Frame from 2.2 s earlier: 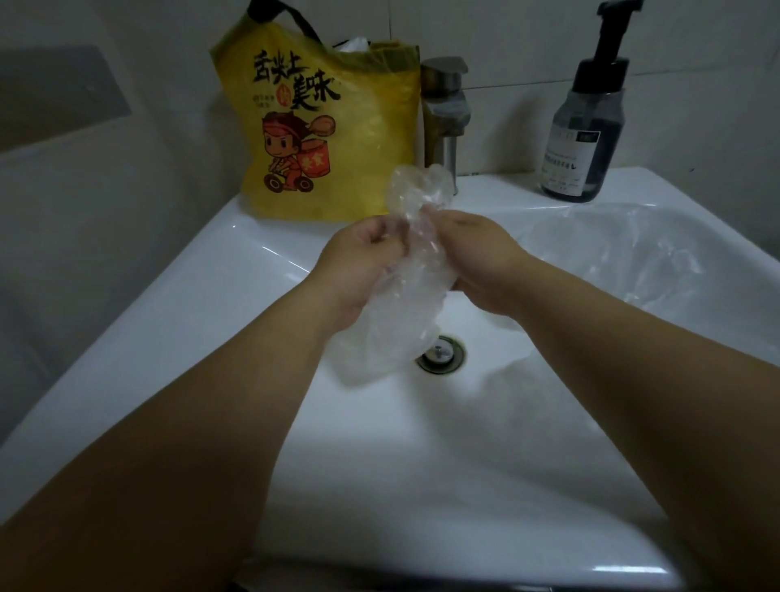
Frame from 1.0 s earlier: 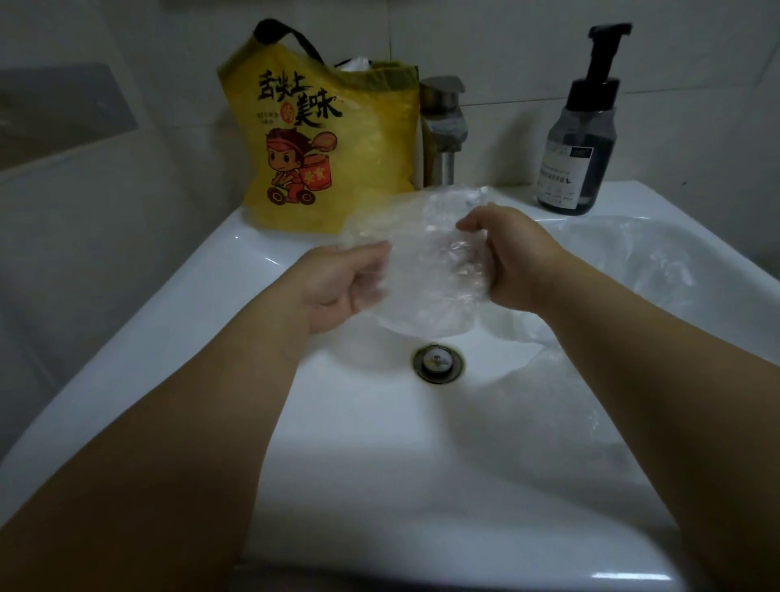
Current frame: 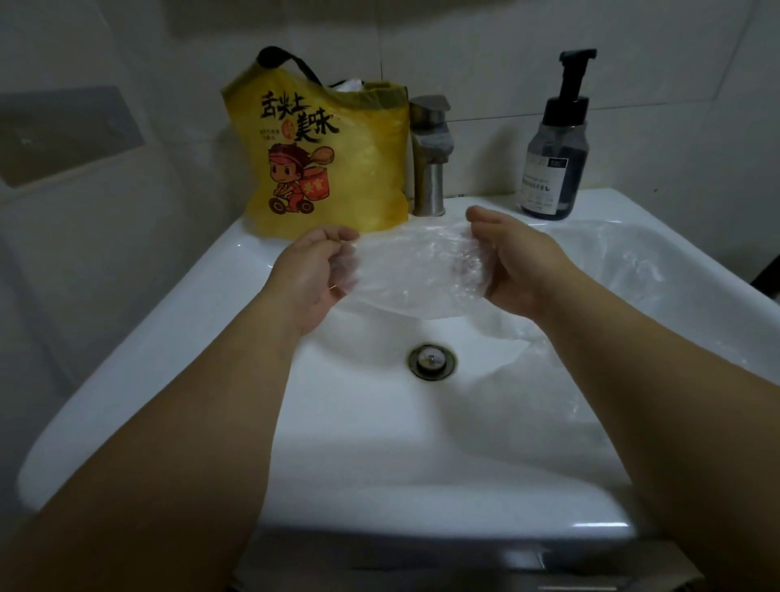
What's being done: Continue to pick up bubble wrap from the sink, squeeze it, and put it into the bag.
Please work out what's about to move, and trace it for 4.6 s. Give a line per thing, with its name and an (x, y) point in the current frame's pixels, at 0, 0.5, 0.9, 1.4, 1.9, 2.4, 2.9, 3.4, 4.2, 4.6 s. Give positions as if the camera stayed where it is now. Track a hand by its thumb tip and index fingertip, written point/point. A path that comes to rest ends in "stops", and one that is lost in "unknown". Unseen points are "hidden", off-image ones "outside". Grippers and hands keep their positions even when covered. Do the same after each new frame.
clear crumpled plastic wrap: (414, 269) (412, 274) (414, 252) (433, 235) (441, 190) (445, 241) (413, 245) (402, 268) (391, 233) (406, 237)
left hand: (347, 251)/(356, 236) (361, 234)/(346, 255) (349, 223)/(339, 248) (413, 289)/(401, 278) (426, 269)/(427, 262) (426, 300)/(423, 299) (420, 251)/(423, 257) (395, 226)/(408, 236) (384, 267)/(393, 237) (397, 263)/(413, 247)
right hand: (463, 230)/(455, 214) (458, 237)/(459, 247) (475, 193)/(476, 214) (493, 147)/(460, 190) (442, 177)/(411, 196) (475, 174)/(440, 197) (433, 229)/(417, 234) (430, 237)/(418, 237) (415, 220)/(415, 251) (417, 226)/(420, 222)

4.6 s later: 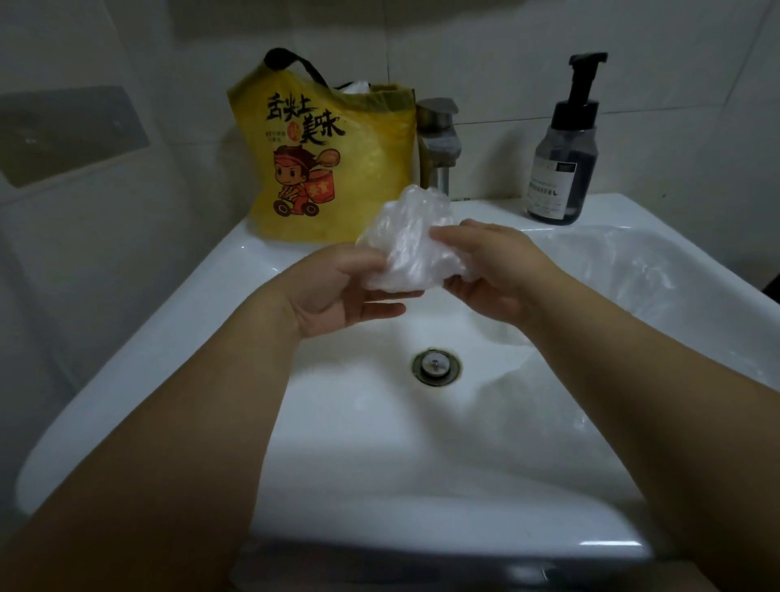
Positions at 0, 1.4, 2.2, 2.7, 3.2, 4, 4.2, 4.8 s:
clear crumpled plastic wrap: (412, 242) (419, 256) (411, 252) (420, 250) (416, 248) (410, 255) (406, 232) (394, 249)
left hand: (403, 268)/(419, 252) (386, 261)/(389, 254) (407, 259)/(391, 247) (391, 258)/(404, 249) (395, 254)/(400, 232) (388, 242)/(383, 241) (381, 204)/(377, 211) (385, 214)/(401, 230)
right hand: (424, 230)/(426, 226) (454, 246)/(444, 242) (417, 267)/(416, 233) (434, 264)/(430, 221) (432, 253)/(433, 227) (428, 269)/(420, 280) (430, 247)/(429, 264) (412, 262)/(405, 274)

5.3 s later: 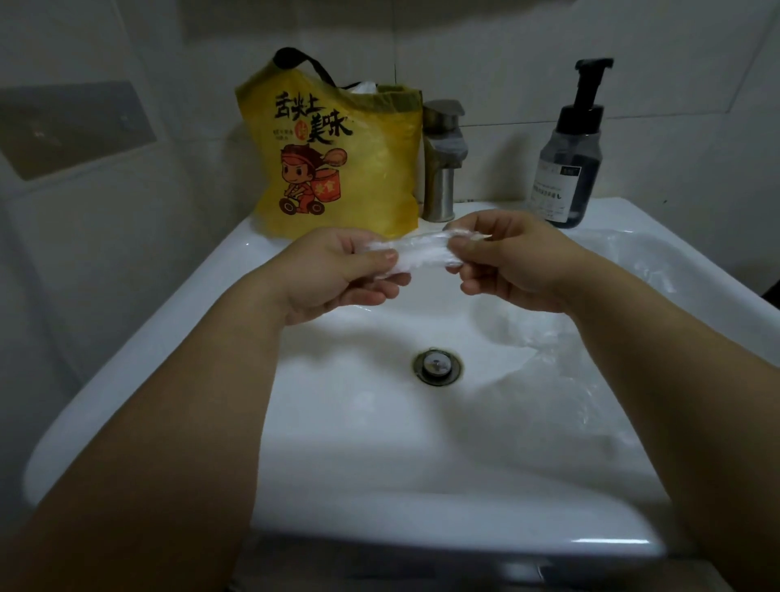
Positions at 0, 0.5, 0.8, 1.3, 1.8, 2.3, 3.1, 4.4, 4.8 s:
clear crumpled plastic wrap: (424, 251) (425, 247) (429, 247) (411, 216) (380, 233) (392, 232) (367, 31) hidden hidden
left hand: (398, 254)/(410, 258) (390, 253)/(409, 236) (402, 253)/(407, 243) (407, 193)/(411, 206) (402, 189)/(423, 223) (386, 185)/(391, 213) outside (382, 122)/(382, 104) (471, 291)/(460, 280)
right hand: (443, 244)/(433, 240) (452, 236)/(451, 241) (441, 250)/(449, 231) (432, 238)/(427, 250) (403, 258)/(402, 274) (420, 251)/(420, 268) (403, 14)/(397, 23) (455, 96)/(460, 132) (511, 323)/(544, 269)

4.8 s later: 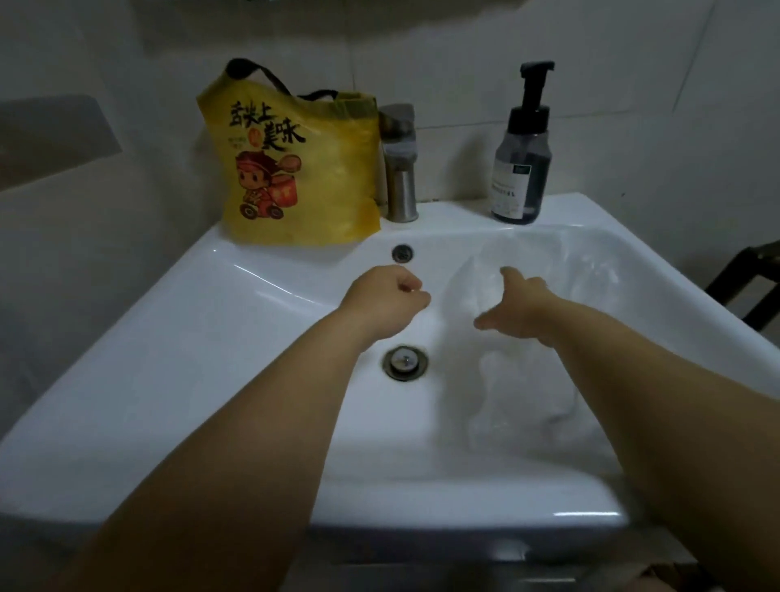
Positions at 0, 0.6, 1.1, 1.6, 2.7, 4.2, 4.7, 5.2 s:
clear crumpled plastic wrap: (536, 269) (435, 266) (387, 263) (406, 255) (392, 257) (404, 250) (386, 249) (390, 269)
left hand: (427, 289)/(420, 278) (428, 272)/(401, 248) (376, 243)/(374, 249) (389, 256)/(393, 250) (372, 218)/(375, 236) (345, 284)/(353, 231) (329, 238)/(333, 225) (351, 253)/(337, 230)
right hand: (471, 319)/(503, 265) (451, 268)/(450, 277) (443, 194)/(455, 198) (412, 234)/(409, 209) (419, 224)/(414, 229) (441, 254)/(452, 229) (438, 211)/(439, 190) (437, 282)/(431, 242)

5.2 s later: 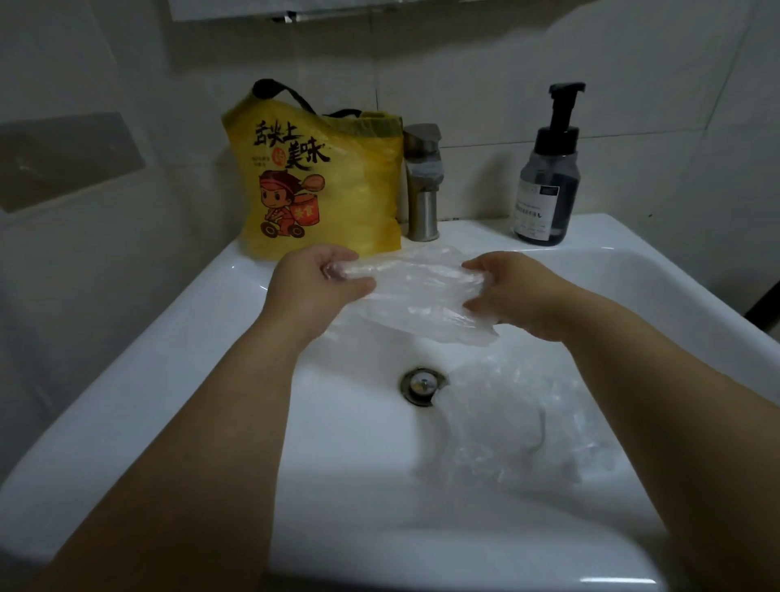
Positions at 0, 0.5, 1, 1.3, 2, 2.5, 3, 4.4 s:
clear crumpled plastic wrap: (417, 293) (434, 257) (441, 281) (427, 236) (439, 224) (453, 250) (415, 319) (426, 287)
left hand: (374, 274)/(359, 250) (358, 238)/(352, 257) (425, 332)/(415, 307) (423, 312)/(416, 299) (434, 299)/(426, 295) (442, 337)/(434, 329) (414, 287)/(415, 289) (418, 322)/(435, 296)
right hand: (461, 305)/(454, 263) (496, 223)/(501, 224) (471, 218)/(477, 221) (470, 204)/(436, 253) (447, 210)/(434, 224) (459, 205)/(427, 222) (417, 279)/(399, 280) (406, 267)/(461, 222)

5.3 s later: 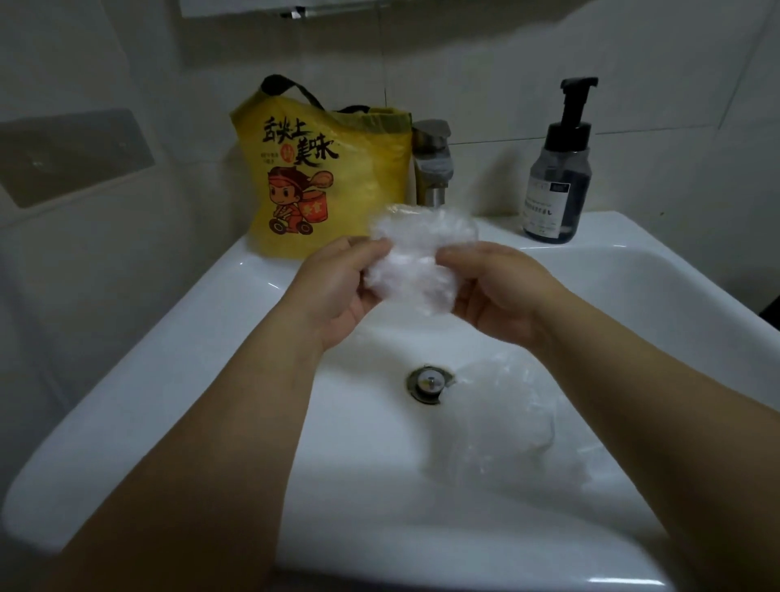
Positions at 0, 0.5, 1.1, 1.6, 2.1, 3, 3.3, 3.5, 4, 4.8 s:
clear crumpled plastic wrap: (418, 256) (428, 267) (431, 267) (426, 289) (422, 266) (368, 243) (393, 258) (404, 257) (426, 260) (427, 266)
left hand: (390, 247)/(390, 248) (393, 274)/(402, 257) (399, 272)/(406, 264) (414, 266)/(407, 284) (416, 281)/(413, 255) (439, 231)/(451, 266) (394, 226)/(412, 243) (388, 231)/(384, 243) (386, 252)/(406, 245) (402, 261)/(394, 261)
right hand: (433, 257)/(420, 248) (456, 272)/(438, 260) (468, 273)/(443, 258) (432, 250)/(439, 284) (440, 282)/(433, 236) (408, 263)/(409, 292) (418, 272)/(419, 293) (429, 263)/(420, 280) (453, 258)/(436, 253) (446, 270)/(446, 255)

